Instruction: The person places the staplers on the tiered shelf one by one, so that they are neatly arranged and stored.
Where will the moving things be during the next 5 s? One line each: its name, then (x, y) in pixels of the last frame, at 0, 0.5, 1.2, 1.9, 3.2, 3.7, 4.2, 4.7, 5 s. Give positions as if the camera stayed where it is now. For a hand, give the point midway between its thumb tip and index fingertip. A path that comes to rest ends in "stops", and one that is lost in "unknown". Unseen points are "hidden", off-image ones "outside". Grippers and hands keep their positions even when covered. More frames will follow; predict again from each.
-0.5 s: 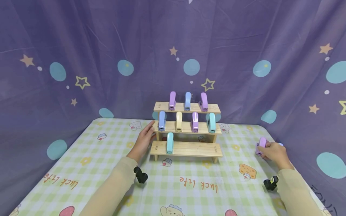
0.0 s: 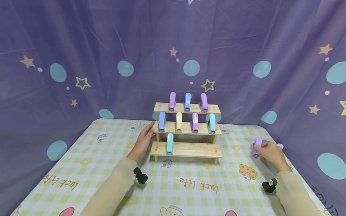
purple stapler: (257, 147) (247, 144) (219, 144) (192, 145) (188, 144) stops
right hand: (252, 149) (243, 145) (216, 144) (189, 147) (205, 144) (236, 140) (267, 145) (274, 150) (271, 153)

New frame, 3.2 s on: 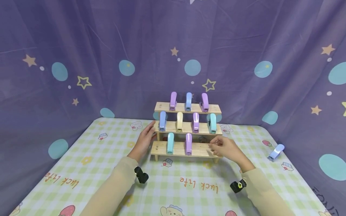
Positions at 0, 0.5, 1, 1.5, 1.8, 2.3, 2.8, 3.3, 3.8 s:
light blue stapler: (276, 152) (276, 152) (276, 152) (277, 152) (276, 152) (275, 152) (265, 152) (249, 149) (230, 145)
right hand: (206, 144) (237, 140) (268, 145) (274, 150) (271, 153) (271, 154) (263, 149) (246, 148) (229, 145)

